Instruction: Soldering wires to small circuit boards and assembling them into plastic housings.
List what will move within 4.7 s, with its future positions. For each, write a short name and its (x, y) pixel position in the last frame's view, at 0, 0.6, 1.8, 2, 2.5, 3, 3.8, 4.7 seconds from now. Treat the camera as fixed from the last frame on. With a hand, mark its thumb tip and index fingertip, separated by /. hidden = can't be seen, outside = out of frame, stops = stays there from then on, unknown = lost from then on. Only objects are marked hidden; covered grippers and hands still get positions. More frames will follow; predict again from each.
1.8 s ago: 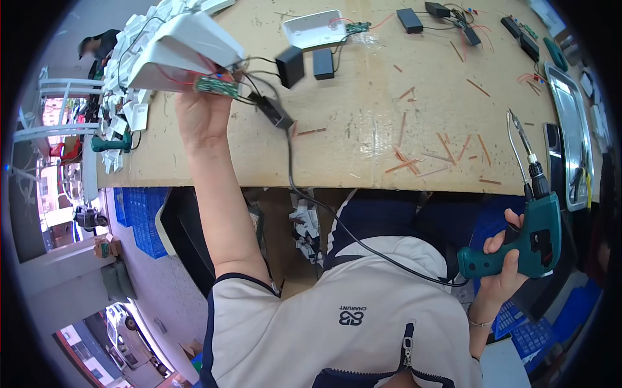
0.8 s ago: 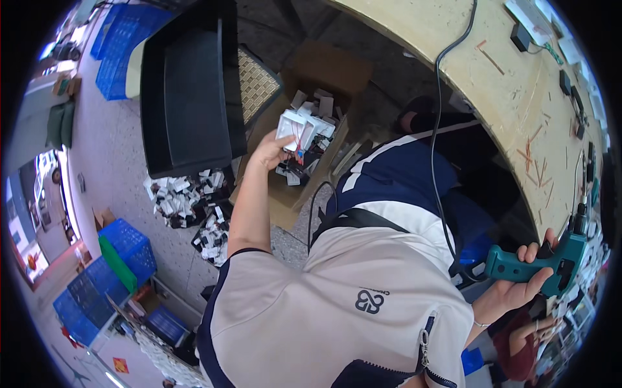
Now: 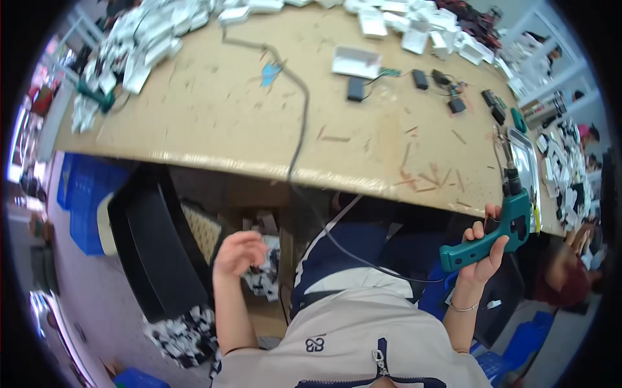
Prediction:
teal soldering gun: (511, 221) (507, 202) (504, 204) (505, 204) (505, 203) (506, 201) (485, 173) (506, 188)
white plastic housing: (372, 23) (363, 29) (449, 148) stops
red circuit board wired to a black box: (440, 78) (440, 78) (468, 86) (472, 87) (431, 66) (388, 82) hidden (419, 139)
green circuit board wired to a black box: (420, 79) (420, 79) (453, 78) (458, 78) (423, 88) stops
red circuit board wired to a black box: (456, 104) (456, 104) (456, 104) (474, 95) (481, 123) stops
left hand: (239, 246)/(256, 236) (355, 31)/(341, 32) (469, 92)/(469, 93) (458, 23)/(464, 27) (447, 14)/(450, 17) (421, 31)/(429, 34) (455, 154)/(463, 153) (442, 125)/(447, 125)
right hand: (506, 238)/(498, 205) (503, 216)/(492, 192) (504, 217)/(489, 189) (506, 218)/(489, 190) (504, 216)/(490, 189) (507, 216)/(491, 189) (495, 189)/(458, 156) (508, 211)/(484, 171)

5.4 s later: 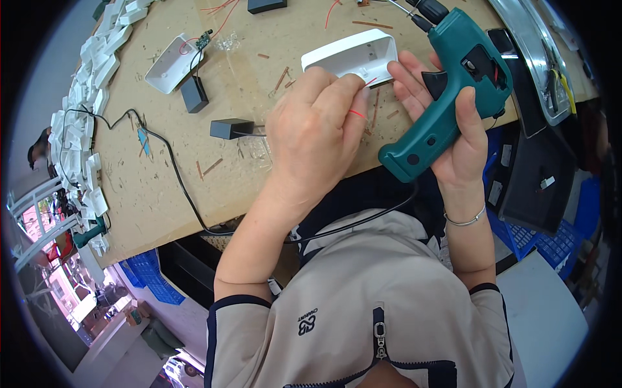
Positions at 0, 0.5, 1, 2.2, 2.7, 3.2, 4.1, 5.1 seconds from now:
teal soldering gun: (466, 73) (536, 130) (506, 190) (489, 156) stops
white plastic housing: (352, 58) (352, 58) (364, 55) stops
red circuit board wired to a black box: (231, 129) (251, 128) (245, 122) stops
left hand: (360, 98)/(359, 89) (383, 103)/(384, 96) (360, 65)/(353, 57) (375, 51)/(373, 48) (378, 49)/(375, 48) (376, 48)/(374, 44) (374, 49)/(372, 45) (374, 53)/(369, 50)
right hand: (475, 84)/(426, 51) (515, 173)/(496, 96) (469, 227)/(483, 171) (453, 194)/(465, 147) stops

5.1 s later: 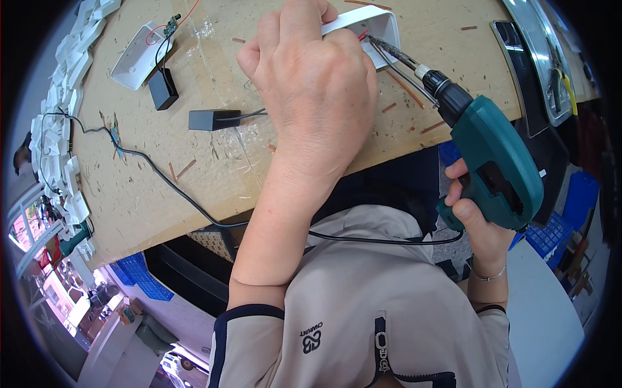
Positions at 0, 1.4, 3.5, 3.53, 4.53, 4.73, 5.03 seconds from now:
teal soldering gun: (494, 160) (529, 185) (499, 147) (499, 147) (499, 150) stops
left hand: (371, 36)/(366, 32) (357, 65)/(358, 50) (372, 26)/(374, 22) (372, 26)/(374, 22) (373, 24)/(369, 23) (371, 32)/(368, 29) (370, 25)/(368, 22)
right hand: (455, 203)/(468, 145) (495, 233)/(507, 155) (464, 192)/(469, 129) (464, 192)/(468, 130) (460, 192)/(468, 136) (457, 192)/(467, 138) (458, 197)/(474, 130)

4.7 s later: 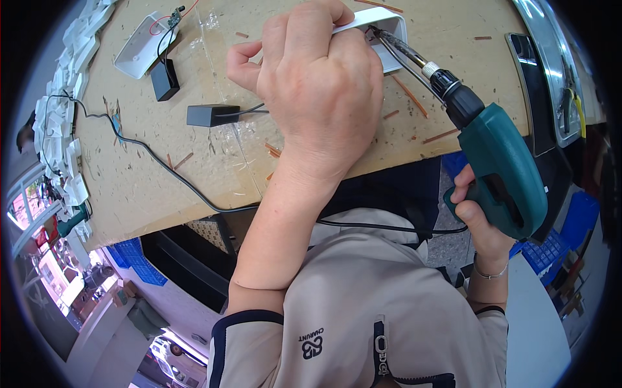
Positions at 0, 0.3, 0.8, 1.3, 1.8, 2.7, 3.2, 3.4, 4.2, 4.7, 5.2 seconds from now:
teal soldering gun: (502, 169) (503, 172) (502, 169) (503, 174) (523, 198) (544, 187) (554, 163) (558, 170) (558, 197) (552, 185) (522, 155)
white plastic housing: (366, 38) (365, 38) (365, 38) (366, 38) (360, 36) (166, 111) stops
white plastic housing: hidden hidden hidden hidden hidden hidden hidden outside (402, 86) stops
red circuit board wired to a black box: (214, 115) (213, 117) (212, 119) (213, 117) (210, 118) (155, 160) stops
left hand: (378, 35)/(376, 32) (378, 28)/(376, 25) (380, 25)/(375, 25) (380, 25)/(376, 25) (355, 49)/(347, 40) (131, 35)/(105, 20) unknown
right hand: (454, 207)/(471, 152) (455, 212)/(479, 144) (453, 210)/(476, 143) (459, 215)/(475, 148) (483, 242)/(495, 165) (517, 226)/(527, 152) (536, 200)/(530, 132) (538, 206)/(537, 140) (536, 231)/(540, 160) (538, 229)/(524, 148) (527, 211)/(480, 109)

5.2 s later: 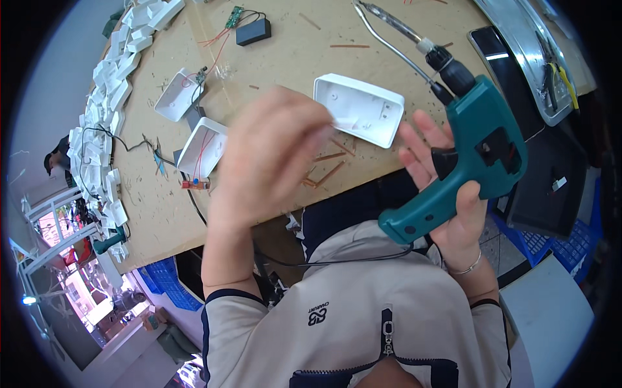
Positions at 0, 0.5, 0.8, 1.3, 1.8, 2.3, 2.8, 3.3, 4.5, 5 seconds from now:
teal soldering gun: (481, 141) (486, 126) (474, 125) (453, 117) (505, 172) (487, 238) (474, 222) (478, 213) stops
white plastic housing: (358, 110) (358, 110) (358, 114) (359, 115) (368, 106) (370, 106) (370, 106) (375, 100) (370, 105) (370, 106)
red circuit board wired to a black box: (294, 55) (231, 158) (244, 163) (261, 170) stops
left hand: (318, 129)/(324, 114) (329, 137)/(332, 120) (325, 148)/(327, 133) (362, 158)/(365, 144) (356, 120)/(352, 114) (375, 109)/(372, 103) (372, 112)/(367, 112) (365, 115)/(360, 116) (372, 104)/(367, 102) (373, 105)/(366, 103)
right hand: (488, 187)/(442, 112) (490, 175)/(444, 93) (471, 168)/(438, 102) (458, 150)/(423, 94) (477, 213)/(472, 134) (442, 266)/(460, 213) (432, 255)/(450, 205) (432, 249)/(451, 203) (429, 257)/(457, 201) (430, 253)/(460, 200)

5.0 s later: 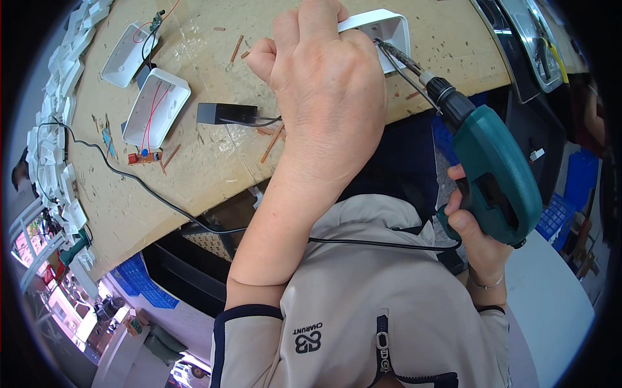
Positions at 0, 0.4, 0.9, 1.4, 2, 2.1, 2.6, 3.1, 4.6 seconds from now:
teal soldering gun: (496, 172) (498, 172) (498, 170) (516, 189) (488, 75) (484, 66) (475, 64) (466, 69) (481, 77)
white plastic housing: (372, 41) (373, 40) (371, 40) (370, 40) (358, 49) (356, 51) (353, 46) (357, 44) (361, 48)
red circuit board wired to a black box: (228, 114) (229, 113) (229, 114) (228, 114) (342, 109) (342, 109) (223, 114) stops
left hand: (381, 35)/(374, 31) (371, 50)/(363, 44) (367, 54)/(360, 47) (367, 50)/(358, 44) (347, 88)/(339, 49) (293, 99)/(283, 65) (349, 104)/(360, 78) (360, 76)/(371, 61) (344, 56)/(344, 56)
right hand: (448, 217)/(472, 155) (452, 217)/(472, 155) (452, 216)/(474, 150) (480, 236)/(490, 158) (505, 107)/(441, 47) (500, 96)/(436, 42) (489, 89)/(431, 44) (480, 88)/(425, 44) (491, 113)/(439, 51)

